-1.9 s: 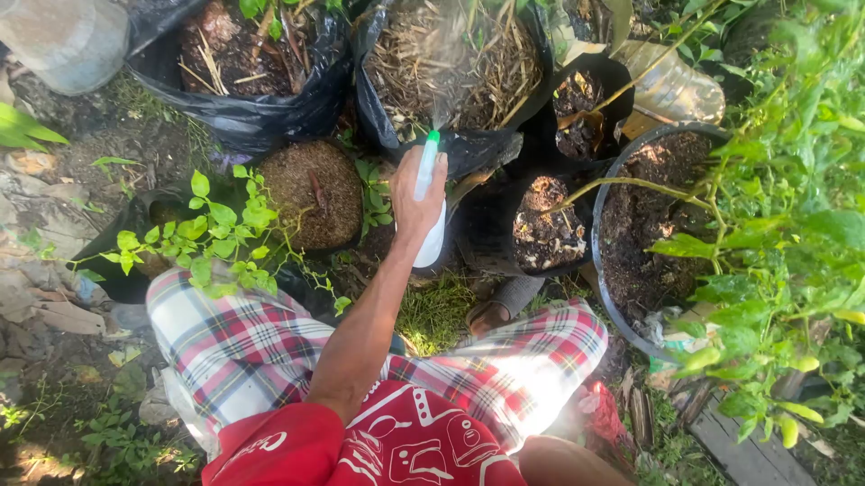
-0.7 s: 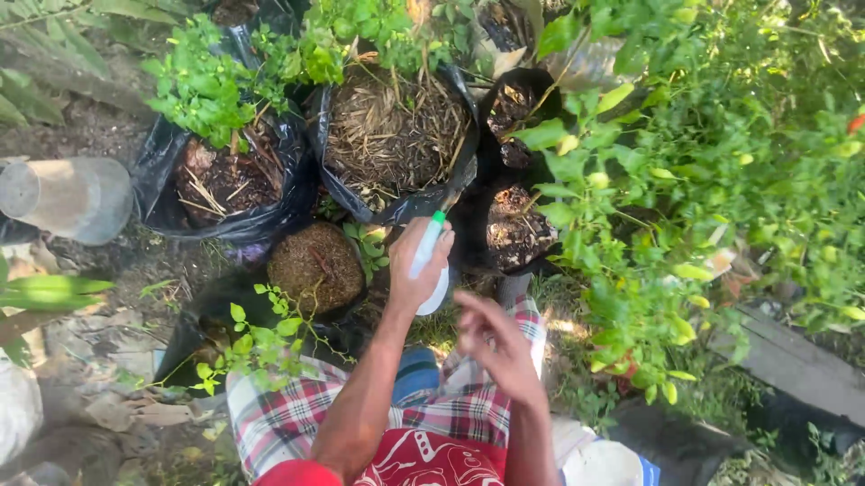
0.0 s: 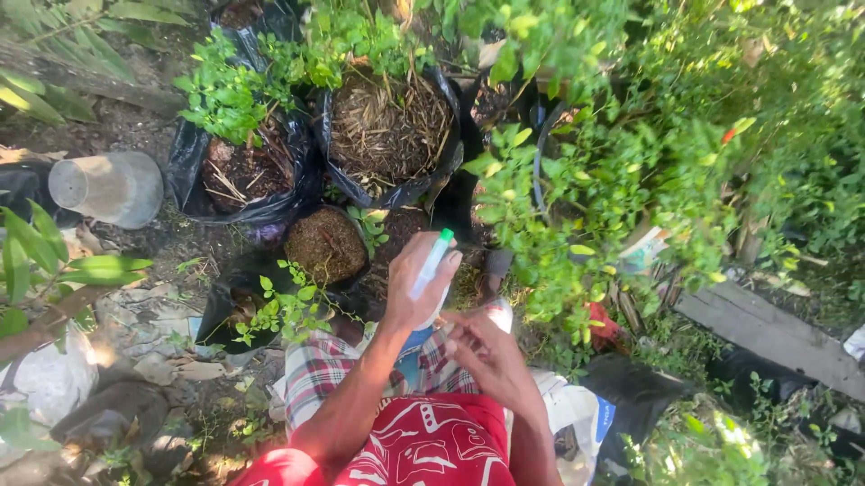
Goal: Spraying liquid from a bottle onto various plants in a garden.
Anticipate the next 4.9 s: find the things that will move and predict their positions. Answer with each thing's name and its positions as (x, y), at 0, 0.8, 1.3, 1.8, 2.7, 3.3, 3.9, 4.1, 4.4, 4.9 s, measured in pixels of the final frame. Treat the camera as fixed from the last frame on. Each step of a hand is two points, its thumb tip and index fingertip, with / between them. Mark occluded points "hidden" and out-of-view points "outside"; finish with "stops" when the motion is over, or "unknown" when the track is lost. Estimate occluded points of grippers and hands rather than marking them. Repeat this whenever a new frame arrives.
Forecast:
white spray bottle with green nozzle: (427, 281) (510, 314) (513, 281) (524, 274) (553, 279) (557, 312) (560, 337) (570, 335) (607, 336) (657, 334)
left hand: (455, 257)/(451, 248) (530, 263)/(518, 255) (545, 230)/(533, 218) (549, 217)/(537, 206) (561, 211)/(537, 207) (587, 260)/(548, 240) (570, 287)/(553, 269) (593, 293)/(576, 270) (624, 291)/(607, 271) (662, 290)/(646, 273)
right hand: (454, 344)/(448, 311) (626, 238)/(605, 207) (575, 255)/(561, 227) (567, 244)/(555, 217) (552, 354)/(539, 233) (563, 379)/(549, 261) (556, 402)/(548, 293) (561, 395)/(557, 301) (611, 399)/(595, 301) (665, 391)/(641, 301)

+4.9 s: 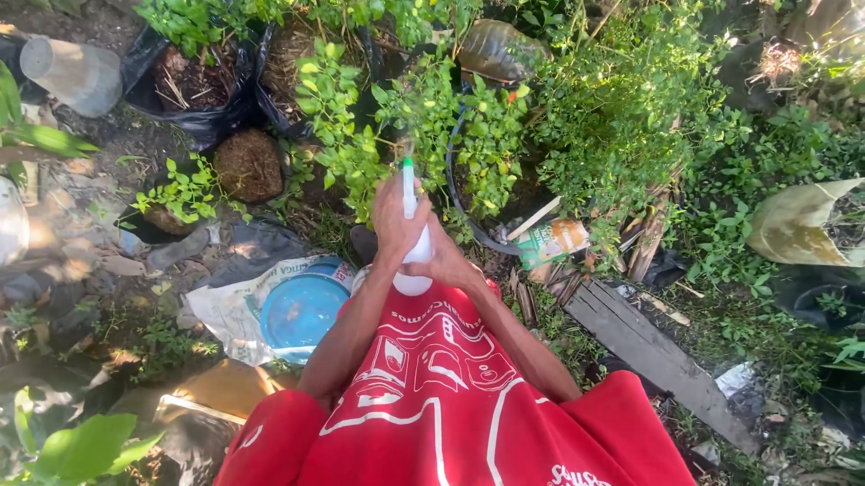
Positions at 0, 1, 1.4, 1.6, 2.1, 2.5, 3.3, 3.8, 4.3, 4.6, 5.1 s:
white spray bottle with green nozzle: (414, 232) (442, 211) (449, 211) (450, 210) (443, 210) (429, 214) (404, 231) (402, 234) (420, 236) (445, 235) (500, 237)
left hand: (425, 200)/(416, 184) (452, 171)/(441, 161) (466, 172)/(452, 156) (463, 171)/(450, 160) (459, 168)/(444, 160) (442, 170)/(433, 166) (421, 184)/(406, 173) (420, 185)/(408, 179) (437, 188)/(424, 182) (451, 184)/(441, 181) (494, 182)/(483, 182)
right hand: (402, 270)/(411, 207) (431, 247)/(442, 187) (438, 246)/(448, 190) (443, 247)/(451, 189) (432, 244)/(442, 184) (416, 249)/(434, 189) (387, 262)/(404, 203) (386, 267)/(405, 209) (407, 267)/(421, 211) (438, 268)/(443, 212) (501, 270)/(497, 208)

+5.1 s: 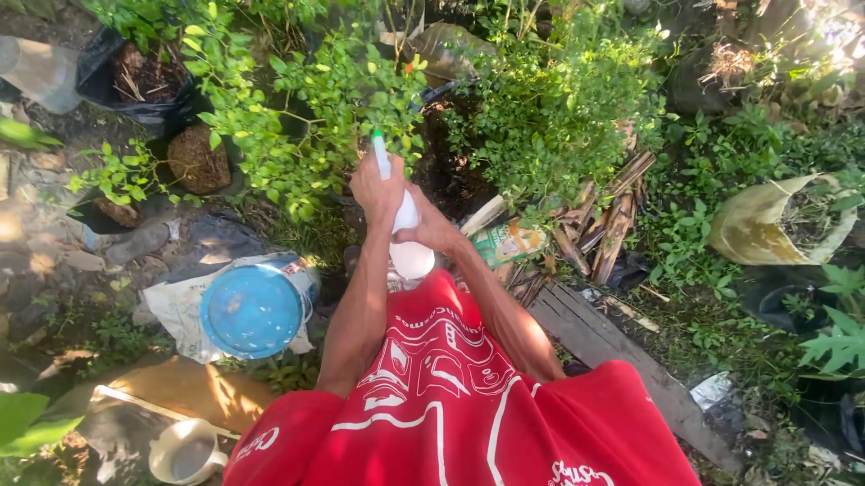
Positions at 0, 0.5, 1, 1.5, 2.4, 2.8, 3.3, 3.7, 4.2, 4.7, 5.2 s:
white spray bottle with green nozzle: (401, 209) (427, 223) (450, 233) (487, 241) (565, 245) (575, 256) (569, 259) (596, 256) (664, 255) (656, 247) (650, 243)
left hand: (396, 154)/(388, 156) (420, 174)/(413, 174) (472, 193)/(463, 192) (522, 204)/(509, 201) (584, 206)/(572, 203) (592, 216)/(578, 213) (587, 219)/(576, 215) (606, 214)/(592, 211) (651, 211)/(638, 212) (656, 208)/(642, 209) (662, 209)/(642, 202)
right hand: (395, 239)/(396, 179) (425, 256)/(421, 195) (429, 249)/(454, 206) (472, 252)/(498, 217) (551, 263)/(575, 214) (564, 276)/(580, 228) (559, 276)/(576, 227) (594, 275)/(600, 224) (673, 278)/(658, 223) (659, 274)/(645, 222) (657, 261)/(638, 219)

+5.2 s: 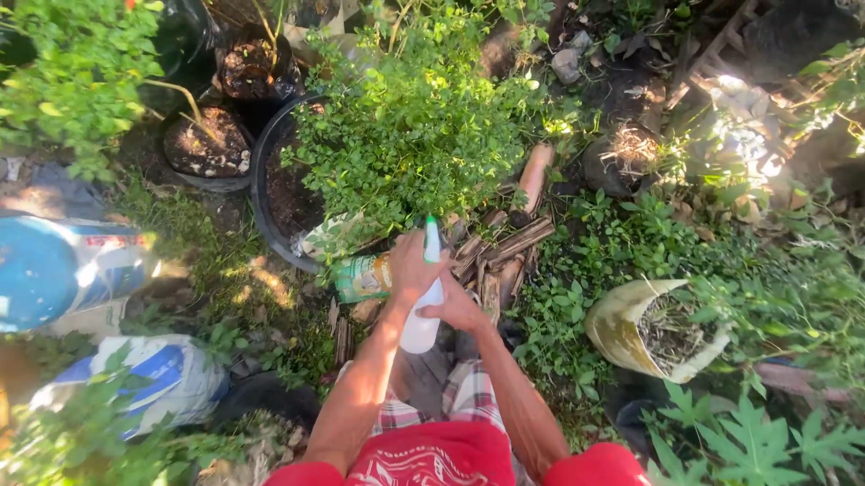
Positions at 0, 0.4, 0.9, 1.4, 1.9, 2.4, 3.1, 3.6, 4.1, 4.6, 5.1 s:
white spray bottle with green nozzle: (426, 292) (435, 285) (431, 285) (431, 295) (437, 290) (444, 284) (453, 288) stops
left hand: (447, 255)/(429, 242) (454, 258)/(434, 234) (444, 270)/(433, 241) (446, 288)/(440, 257) (449, 290)/(437, 255) (451, 310)/(432, 268) (455, 314)/(442, 273) (450, 311)/(443, 277) (447, 307)/(443, 276) stops
right hand: (420, 314)/(425, 261) (434, 305)/(433, 263) (432, 304)/(430, 273) (426, 306)/(428, 284) (434, 281)/(436, 268) (439, 274)/(447, 253) (454, 267)/(450, 260) (462, 262)/(461, 256) (468, 260)/(463, 255) (464, 260)/(460, 256) (455, 263)/(453, 264)

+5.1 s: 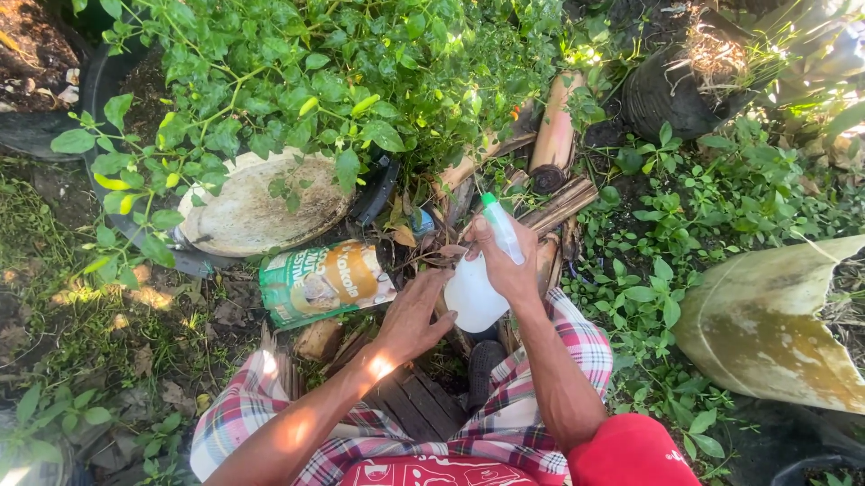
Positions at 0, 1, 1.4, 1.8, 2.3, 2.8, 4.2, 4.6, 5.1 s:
white spray bottle with green nozzle: (484, 271) (479, 274) (474, 277) (471, 274) (454, 289) (448, 283) (466, 261) (483, 259) (515, 250)
left hand: (453, 316)/(448, 272) (450, 329)/(449, 290) (448, 333)/(449, 302) (436, 336)/(439, 312) (425, 346)/(435, 322) (424, 350)/(445, 315) (424, 348)/(438, 322) stops
right hand: (478, 219)/(470, 229) (466, 229)/(462, 225) (456, 236)/(450, 229) (463, 233)/(459, 238) (431, 268)/(431, 263) (433, 258)/(430, 249) (451, 219)/(446, 212) (479, 208)/(473, 212) (518, 189)/(511, 192)

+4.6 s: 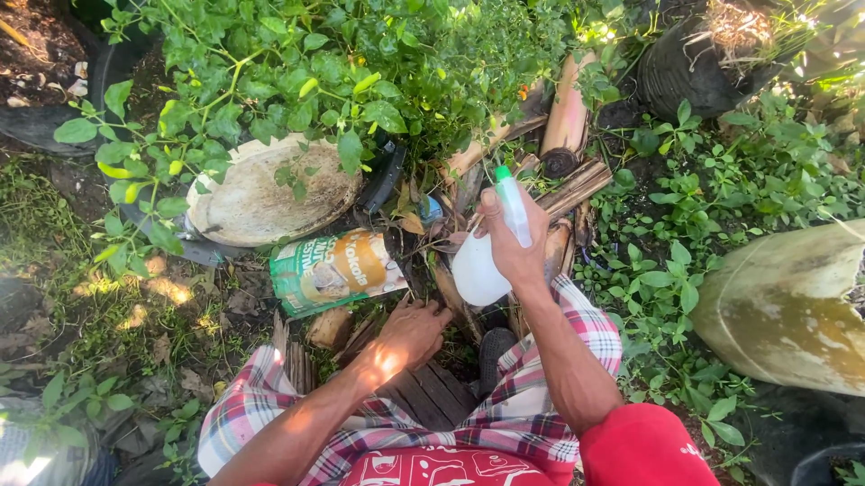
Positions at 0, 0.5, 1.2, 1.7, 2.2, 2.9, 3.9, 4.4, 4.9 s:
white spray bottle with green nozzle: (491, 246) (524, 236) (547, 226) (548, 227) (544, 224) (554, 215) (518, 225) (487, 238) (479, 243)
left hand: (434, 338)/(445, 312) (433, 335)/(446, 311) (437, 336)/(445, 312) (433, 331)/(442, 308) (443, 322)/(451, 297) (459, 311)/(460, 289) (531, 203)/(498, 165) (492, 206)/(489, 194) (487, 201)/(479, 191)
right hand: (486, 194)/(481, 198) (527, 173)/(520, 177) (556, 162)/(545, 168) (544, 161)/(537, 177) (533, 170)/(527, 178) (552, 157)/(540, 167) (490, 221)/(514, 154) (596, 101)/(591, 80) outside

